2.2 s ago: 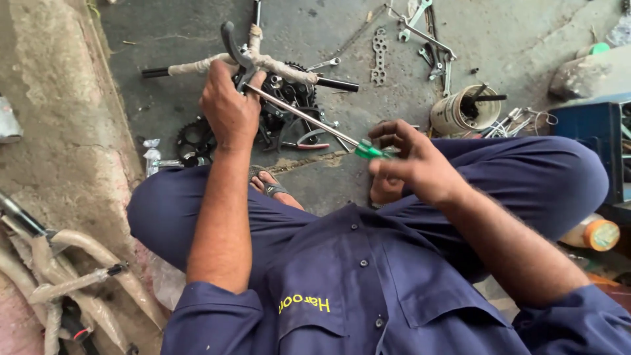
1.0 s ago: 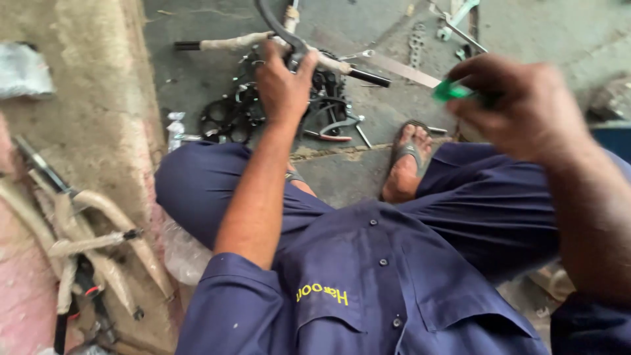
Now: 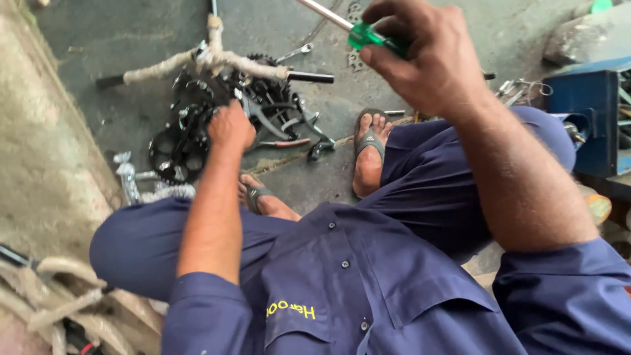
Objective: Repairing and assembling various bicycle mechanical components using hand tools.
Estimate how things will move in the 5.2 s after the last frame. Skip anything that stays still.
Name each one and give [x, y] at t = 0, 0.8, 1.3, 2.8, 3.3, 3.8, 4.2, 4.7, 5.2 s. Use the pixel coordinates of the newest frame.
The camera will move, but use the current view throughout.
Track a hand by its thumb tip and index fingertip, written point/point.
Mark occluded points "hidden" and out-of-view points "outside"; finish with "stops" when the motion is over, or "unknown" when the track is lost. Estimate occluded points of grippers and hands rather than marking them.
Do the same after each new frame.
green-handled screwdriver: [347, 26] [260, 88] [263, 107] [290, 115] [289, 116] [285, 116] [292, 119] [305, 57] [316, 55]
black and grey brake lever: [222, 104] [3, 151] outside [45, 115] [54, 107] [69, 110] [107, 105] [229, 162] [223, 168]
left hand: [244, 121]/[235, 111] [186, 64]/[161, 57] [170, 55]/[137, 66] [197, 60]/[158, 57] [202, 63]/[174, 63] [203, 64]/[179, 67] [215, 76]/[184, 68] [250, 147]/[243, 138] [245, 113]/[242, 104]
right hand: [364, 50]/[370, 19] [325, 128]/[317, 89] [322, 137]/[304, 109] [333, 131]/[330, 114] [334, 134]/[328, 117] [334, 150]/[328, 125] [333, 150]/[328, 119] [357, 98]/[365, 72] [360, 93]/[370, 67]

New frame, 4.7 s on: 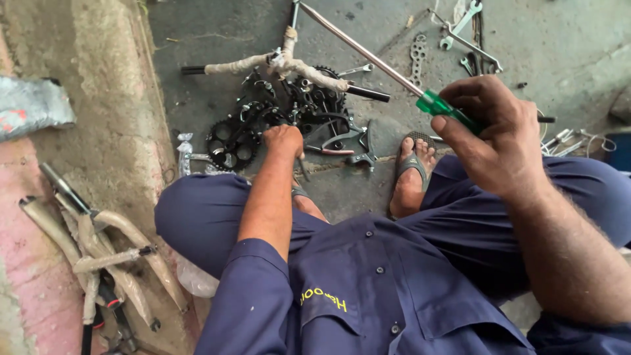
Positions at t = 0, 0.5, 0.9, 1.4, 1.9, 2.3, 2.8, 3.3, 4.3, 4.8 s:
green-handled screwdriver: [394, 75] [407, 74] [402, 67] [363, 107] [360, 108] [368, 116] [362, 114] [370, 119] [390, 86] [402, 76]
black brake lever: hidden hidden [292, 94] [257, 40] [269, 41] [272, 43] [272, 42] [282, 49] [297, 102] [305, 129]
left hand: [306, 151]/[300, 142] [307, 118]/[305, 110] [300, 103]/[295, 96] [282, 62]/[264, 53] [288, 57]/[264, 57] [292, 59]/[269, 64] [291, 56]/[271, 59] [298, 64]/[277, 64] [319, 120]/[307, 111] [354, 135]/[352, 127]
right hand: [439, 120]/[451, 96] [444, 115]/[459, 92] [434, 109]/[449, 84] [404, 144]/[403, 113] [400, 147]/[393, 119] [408, 138]/[398, 123] [402, 151]/[402, 125] [408, 151]/[409, 130] [441, 129]/[446, 107] [444, 117]/[452, 96]

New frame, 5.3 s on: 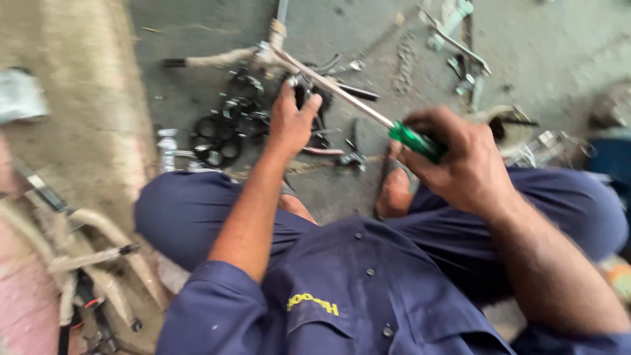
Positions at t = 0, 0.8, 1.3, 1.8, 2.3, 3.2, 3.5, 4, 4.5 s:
green-handled screwdriver: [360, 106] [342, 127] [350, 133] [355, 133] [358, 137] [413, 91] [411, 92] [409, 99] [350, 140]
black brake lever: [354, 153] [354, 153] [354, 153] [354, 153] [354, 153] [363, 163] [364, 167] [348, 98] [253, 74]
brake lever with silver blade: [308, 81] [251, 78] [264, 78] [275, 73] [283, 79] [296, 148] stops
left hand: [318, 98]/[304, 83] [284, 76]/[262, 76] [288, 79]/[267, 77] [292, 78]/[271, 76] [295, 83]/[275, 77] [355, 151]/[353, 149] [359, 169]/[360, 161] [358, 120]/[342, 105] [281, 93]/[259, 85]
right hand: [397, 153]/[409, 120] [391, 163]/[383, 145] [399, 163]/[394, 144] [398, 174]/[396, 145] [403, 169]/[399, 153] [455, 132]/[463, 113] [454, 136]/[462, 115] [452, 139]/[458, 118] [395, 173]/[392, 148]

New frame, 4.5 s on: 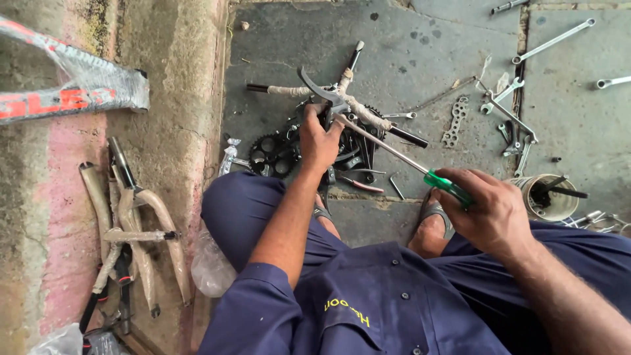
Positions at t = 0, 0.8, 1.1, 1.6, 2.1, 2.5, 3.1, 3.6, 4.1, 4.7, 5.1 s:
green-handled screwdriver: [404, 159] [401, 158] [407, 164] [396, 185] [389, 222] stops
black brake lever: [328, 97] [335, 104] [334, 101] [355, 115] [417, 148] [426, 187] [393, 206] stops
black brake lever: hidden hidden hidden hidden hidden hidden [327, 145] [380, 135] [411, 173] [412, 173] [396, 174]
small steel spanner: [525, 156] [525, 156] [525, 156] [525, 156] [525, 156] [525, 156] [525, 156] [525, 156] [525, 156] [525, 156] [541, 175]
left hand: [343, 118]/[326, 108] [342, 124]/[328, 111] [340, 121]/[326, 110] [362, 127]/[348, 105] [398, 160]/[394, 139] [408, 182]/[406, 158] [332, 154]/[334, 152] [368, 138]/[365, 126] [414, 182]/[419, 160] [414, 200]/[421, 165] [404, 198]/[404, 163]
right hand: [437, 197]/[438, 174] [446, 195]/[437, 178] [436, 194]/[436, 171] [405, 207]/[400, 186] [413, 153]/[397, 147] [416, 189]/[414, 190] [409, 208]/[410, 195] [405, 158]/[401, 148] [424, 187]/[418, 171] [576, 160]/[588, 152] [518, 183]/[524, 185]

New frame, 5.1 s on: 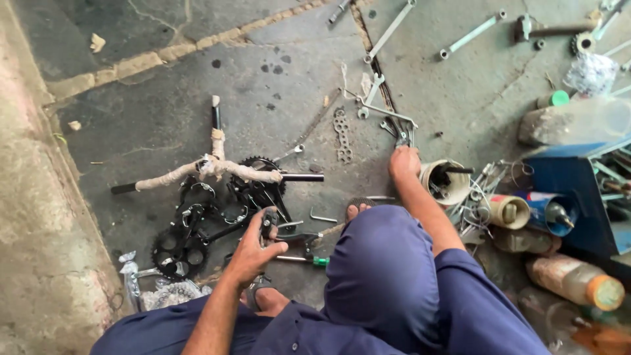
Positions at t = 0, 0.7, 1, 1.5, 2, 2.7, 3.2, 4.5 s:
black brake lever: [269, 227] [264, 225] [260, 222] [249, 214] [233, 210] [235, 208] [266, 207] [256, 233]
L-shaped socket wrench: [388, 112] [388, 112] [384, 103] [368, 121] [359, 141] [266, 214] [310, 225] [273, 221]
small steel spanner: [410, 138] [356, 177] [356, 177] [356, 177] [356, 177] hidden hidden hidden
left hand: [286, 249]/[274, 210] [280, 248]/[268, 209] [278, 243]/[264, 207] [270, 235]/[251, 198] [254, 230]/[229, 193] [268, 238]/[228, 190] [285, 239]/[288, 196] [236, 216]/[258, 210]
right hand: [397, 153]/[402, 152] [374, 140]/[385, 133] [388, 137]/[389, 122] [369, 151]/[372, 142] [367, 137]/[360, 131] [266, 224]/[271, 219] [287, 240]/[296, 230] [267, 224]/[267, 214]

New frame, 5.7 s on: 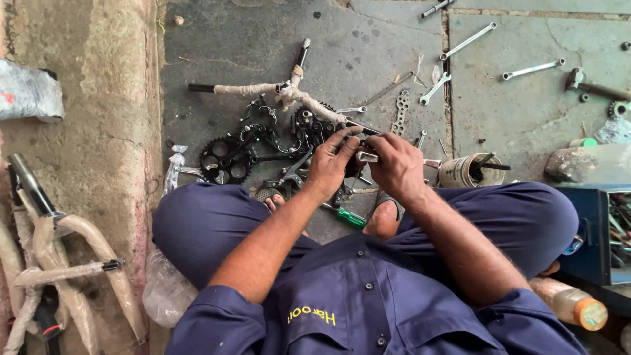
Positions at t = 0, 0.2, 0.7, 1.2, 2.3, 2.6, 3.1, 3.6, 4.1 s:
black brake lever: [353, 153] [351, 152] [352, 148] [345, 135] [345, 127] [348, 128] [345, 127] [339, 127] [356, 139]
L-shaped socket wrench: [394, 160] [394, 162] [377, 158] [420, 155] [367, 148] [436, 115] [397, 143] [381, 164] [384, 164]
right hand: [370, 153]/[368, 141] [368, 158]/[362, 145] [366, 153]/[366, 138] [371, 160]/[384, 163] [365, 152]/[368, 156] [369, 145]/[379, 147] [368, 149]/[371, 152] [363, 154]/[366, 157] [364, 147]/[355, 147]

